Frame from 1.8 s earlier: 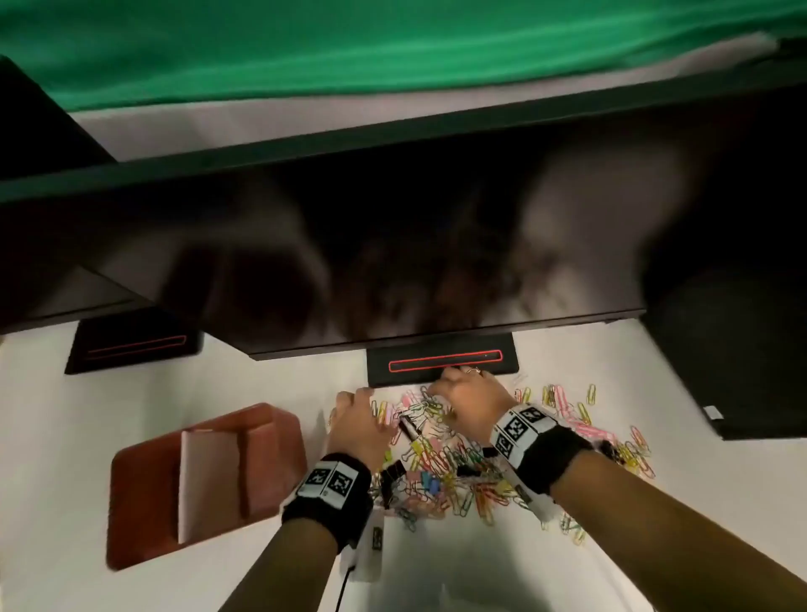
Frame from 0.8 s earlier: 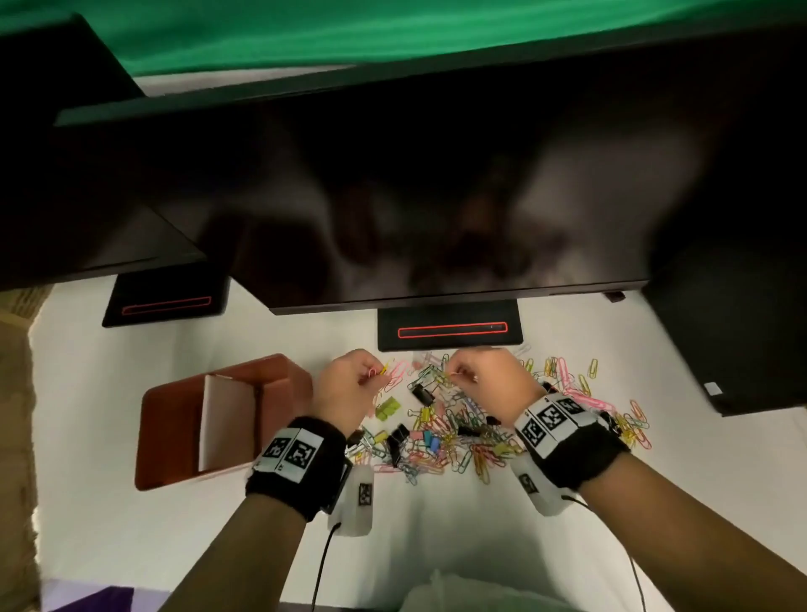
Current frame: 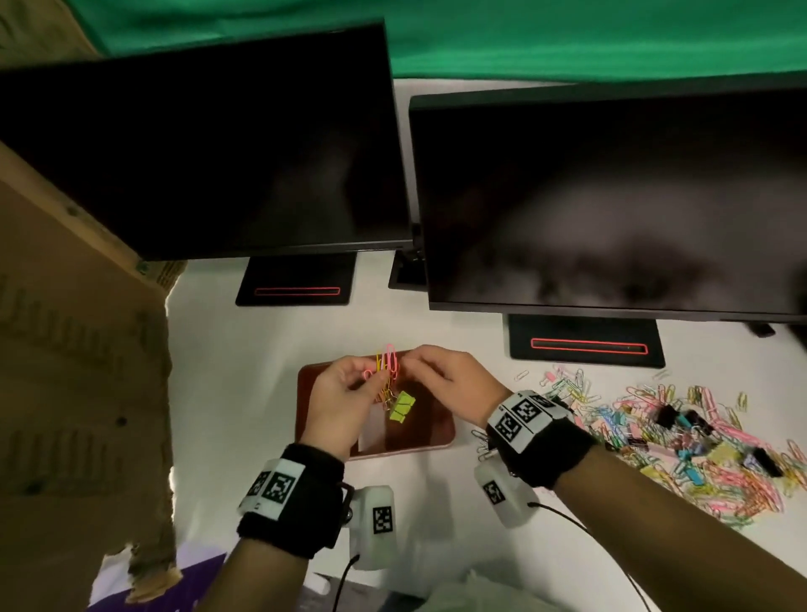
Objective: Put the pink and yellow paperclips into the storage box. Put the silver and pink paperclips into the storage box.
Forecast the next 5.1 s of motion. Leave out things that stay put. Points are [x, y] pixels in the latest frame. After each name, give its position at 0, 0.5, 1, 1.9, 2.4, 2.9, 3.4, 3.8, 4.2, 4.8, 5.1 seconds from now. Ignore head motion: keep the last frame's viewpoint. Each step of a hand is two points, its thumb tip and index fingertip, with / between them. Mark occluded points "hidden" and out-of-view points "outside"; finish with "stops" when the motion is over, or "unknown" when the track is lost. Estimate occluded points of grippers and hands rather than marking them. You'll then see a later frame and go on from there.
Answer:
bunch of pink and yellow paperclips: [387, 366] [406, 369] [399, 389] stops
lime green binder clip: [402, 406] [478, 370] [470, 384] [459, 406] stops
small bunch of mixed paperclips: hidden hidden hidden hidden hidden [559, 388] [546, 388] [531, 364] [440, 380] hidden hidden
silver and pink paperclips: hidden hidden hidden hidden hidden [600, 394] [593, 381] [573, 389] [567, 380] [453, 371] hidden
left hand: [385, 374]/[383, 370] [405, 374]/[402, 371] [500, 384]/[503, 368] [523, 377]/[519, 373] [563, 388]/[566, 375] [558, 388]/[559, 386] [544, 383]/[543, 387] [529, 359]/[531, 359] [433, 376]/[432, 378] [440, 409]/[445, 388] [522, 459]/[522, 414]
right hand: [404, 367]/[399, 371] [469, 384]/[468, 368] [539, 383]/[533, 364] [590, 390]/[572, 379] [600, 393]/[590, 390] [609, 395]/[595, 393] [597, 379]/[584, 373] [589, 393]/[571, 384] [577, 384]/[561, 382] [452, 379]/[444, 367] [543, 449]/[534, 421]

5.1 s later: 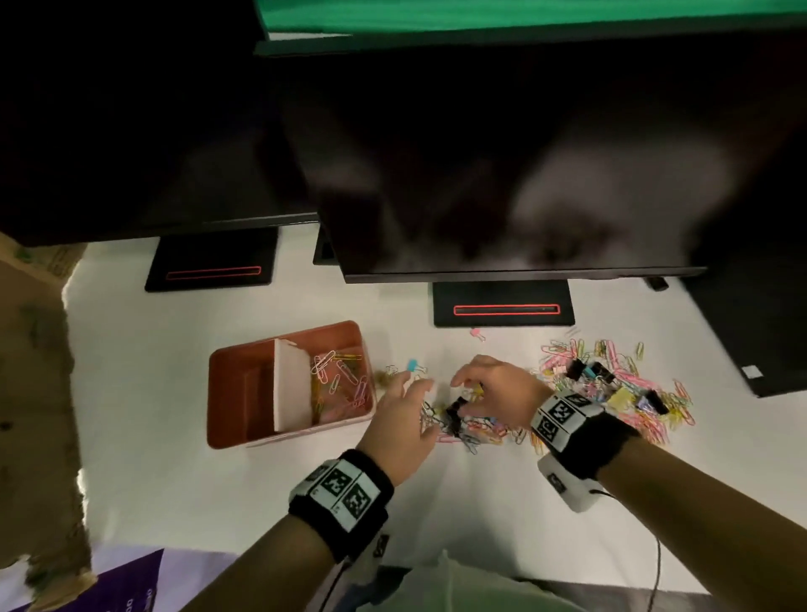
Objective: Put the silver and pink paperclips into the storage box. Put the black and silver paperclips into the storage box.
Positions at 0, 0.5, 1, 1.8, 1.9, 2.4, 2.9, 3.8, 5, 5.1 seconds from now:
small black binder clip: [415, 395] [417, 380] [428, 334] stops
black binder clip: [455, 410] [471, 403] [486, 356] [480, 340] stops
black binder clip: [453, 424] [468, 407] [478, 363] [446, 359] [446, 359] [446, 361] [441, 381] hidden [443, 389] [443, 389]
small bunch of pale paperclips: hidden hidden [431, 415] [431, 416] [431, 415] [432, 414] [433, 413] [330, 349] hidden hidden
black and silver paperclips: hidden hidden hidden [461, 384] [461, 386] [459, 379] [428, 367] [356, 338] hidden hidden
left hand: [437, 421]/[438, 379] [421, 380]/[424, 370] [443, 434]/[426, 392] [427, 421]/[421, 412] [427, 420]/[421, 414] [424, 411]/[420, 408] [427, 410]/[425, 406] [331, 357]/[327, 349] [405, 435]/[412, 428] [404, 436]/[412, 433]
right hand: [459, 411]/[452, 385] [467, 423]/[457, 401] [482, 372]/[480, 348] [466, 377]/[462, 377] [468, 386]/[460, 381] [463, 376]/[457, 368] [467, 388]/[461, 376] [357, 346]/[349, 329] [472, 369]/[465, 370] [480, 383]/[471, 384]

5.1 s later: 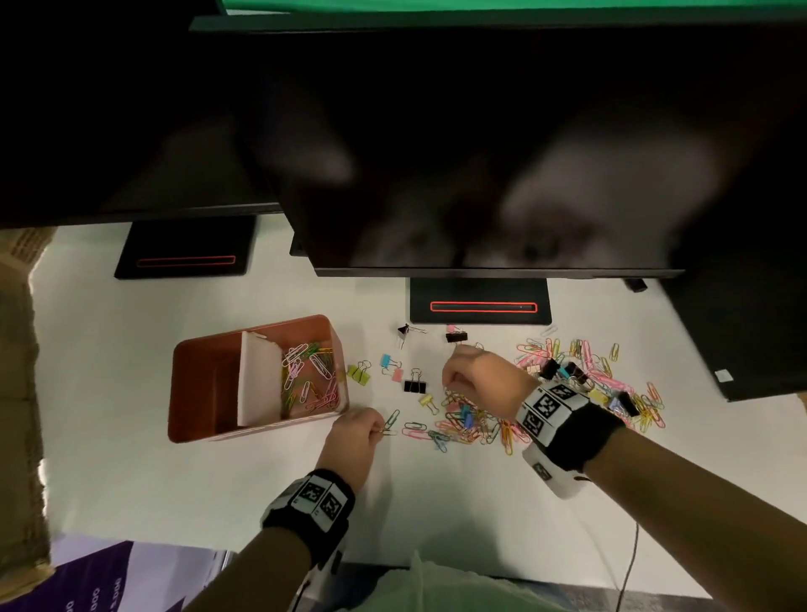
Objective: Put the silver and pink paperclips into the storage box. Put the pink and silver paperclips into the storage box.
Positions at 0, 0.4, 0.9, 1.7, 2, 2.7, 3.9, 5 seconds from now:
left hand: [374, 432]/[382, 429] [375, 435]/[378, 429] [391, 435]/[395, 414] [392, 433]/[395, 423] [378, 446]/[386, 415] [378, 423]/[388, 416] [362, 426]/[377, 402] [431, 429]/[431, 429]
right hand: [451, 381]/[443, 382] [446, 439]/[431, 423] [440, 432]/[432, 411] [439, 426]/[427, 424] [418, 433]/[409, 412] [420, 429]/[423, 425] [384, 393]/[390, 381] [506, 447]/[483, 425]

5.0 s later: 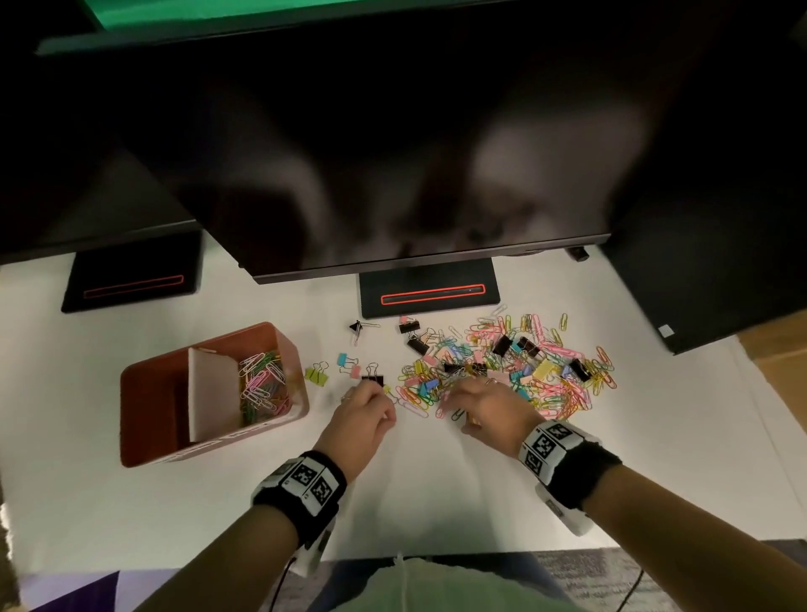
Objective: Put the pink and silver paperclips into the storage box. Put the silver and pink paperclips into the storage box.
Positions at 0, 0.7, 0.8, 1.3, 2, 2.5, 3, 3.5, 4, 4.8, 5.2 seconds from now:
pink and silver paperclips: hidden [418, 384] [418, 383] [393, 380] [223, 371] hidden hidden hidden hidden hidden hidden
small bunch of silver paperclips: hidden [439, 395] [438, 395] [435, 397] [235, 372] hidden hidden hidden hidden hidden hidden
left hand: [390, 420]/[390, 420] [407, 394]/[412, 384] [409, 389]/[410, 382] [390, 381]/[390, 379] [206, 378]/[222, 359] [411, 375]/[421, 352] [418, 374]/[424, 351] [411, 376]/[409, 363] [416, 376]/[415, 371] [427, 373]/[427, 370] [421, 375]/[427, 373]
right hand: [464, 428]/[441, 410] [447, 399]/[441, 398] [447, 396]/[444, 396] [448, 394]/[445, 402] [236, 389]/[241, 371] [445, 354]/[445, 346] [451, 348]/[440, 320] [459, 353]/[445, 339] [459, 353]/[451, 353] [458, 339]/[452, 340] [466, 341]/[460, 341]

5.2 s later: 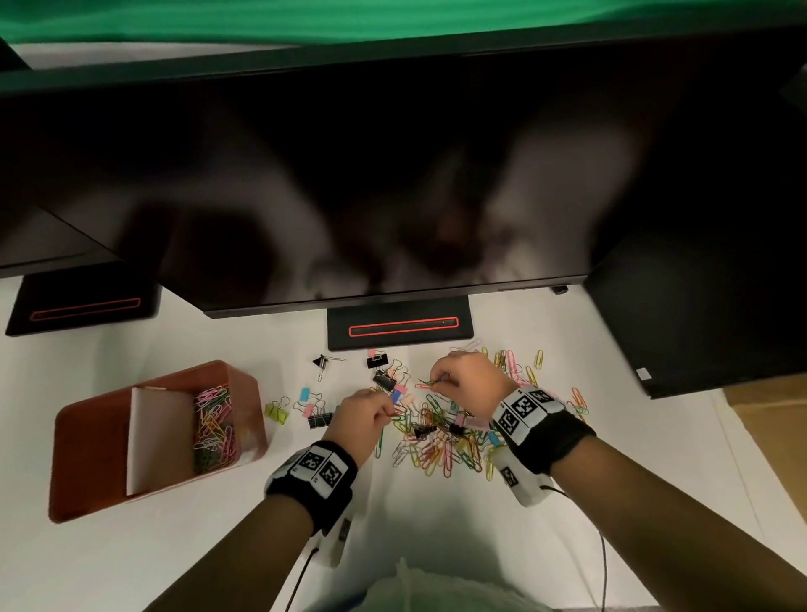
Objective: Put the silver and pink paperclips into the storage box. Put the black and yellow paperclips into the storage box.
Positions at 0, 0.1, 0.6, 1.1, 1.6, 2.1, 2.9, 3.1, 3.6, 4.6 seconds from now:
small bunch of mixed paperclips: [390, 414] [387, 412] [184, 392] hidden hidden hidden hidden hidden hidden hidden
pink and dark paperclips: [426, 384] [429, 383] [259, 385] hidden hidden hidden hidden hidden hidden hidden
black binder clip: [385, 380] [385, 380] [385, 380] [385, 380] [385, 380] [383, 380] hidden hidden hidden [336, 393]
blue binder clip: [396, 396] [396, 396] [396, 396] [396, 396] [396, 396] [396, 396] [420, 383] hidden hidden hidden
yellow and dark paperclips: hidden hidden hidden hidden hidden [377, 397] [377, 397] [381, 404] [386, 401] [373, 435]
left hand: [386, 416]/[393, 413] [384, 415]/[390, 412] [191, 384]/[189, 386] [191, 416]/[201, 402] [377, 407]/[376, 378] [372, 397]/[372, 369] [361, 408]/[372, 385] [374, 411]/[386, 393] [376, 395]/[379, 395] [363, 445]/[368, 434]
right hand: [434, 382]/[428, 380] [434, 383]/[430, 381] [263, 388]/[264, 385] [266, 395]/[264, 388] [400, 406]/[398, 384] [427, 387]/[415, 370] [425, 378]/[417, 374] [406, 400]/[401, 390] [424, 396]/[424, 393] [402, 392]/[397, 396]

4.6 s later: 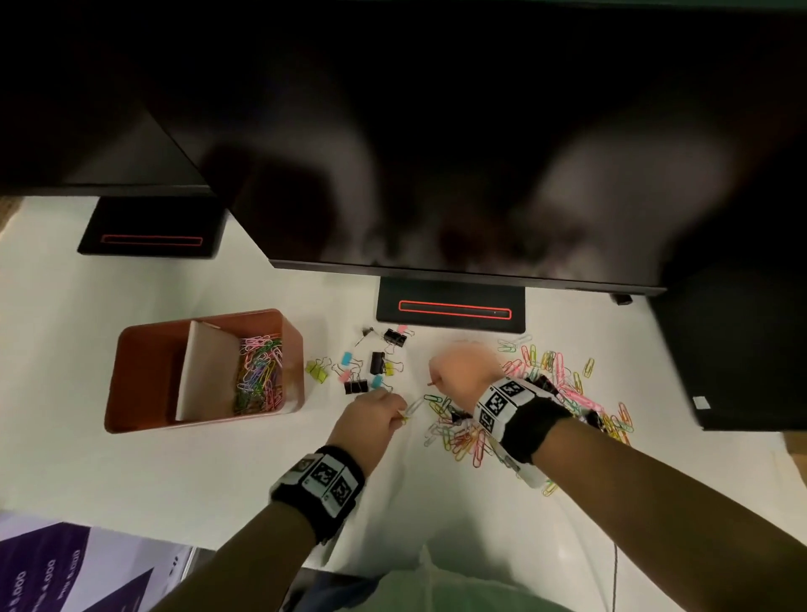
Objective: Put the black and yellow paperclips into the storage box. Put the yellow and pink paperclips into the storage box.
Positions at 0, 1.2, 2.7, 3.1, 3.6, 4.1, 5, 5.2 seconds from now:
yellow and green paperclips: hidden hidden hidden [429, 406] [432, 412] [428, 412] [218, 341] [225, 348]
yellow and pink paperclips: hidden hidden hidden [456, 448] [455, 428] [449, 421] [243, 350] [243, 355]
left hand: [398, 418]/[404, 409] [408, 400]/[409, 399] [360, 434]/[372, 416] [421, 442]/[424, 398] [432, 418]/[443, 400] [420, 405]/[431, 399] [230, 349]/[233, 335] [228, 361]/[241, 327]
right hand: [444, 373]/[437, 377] [444, 392]/[435, 391] [429, 417]/[431, 406] [455, 435]/[451, 393] [460, 429]/[452, 402] [458, 420]/[457, 418] [255, 352]/[263, 343] [254, 364]/[260, 343]

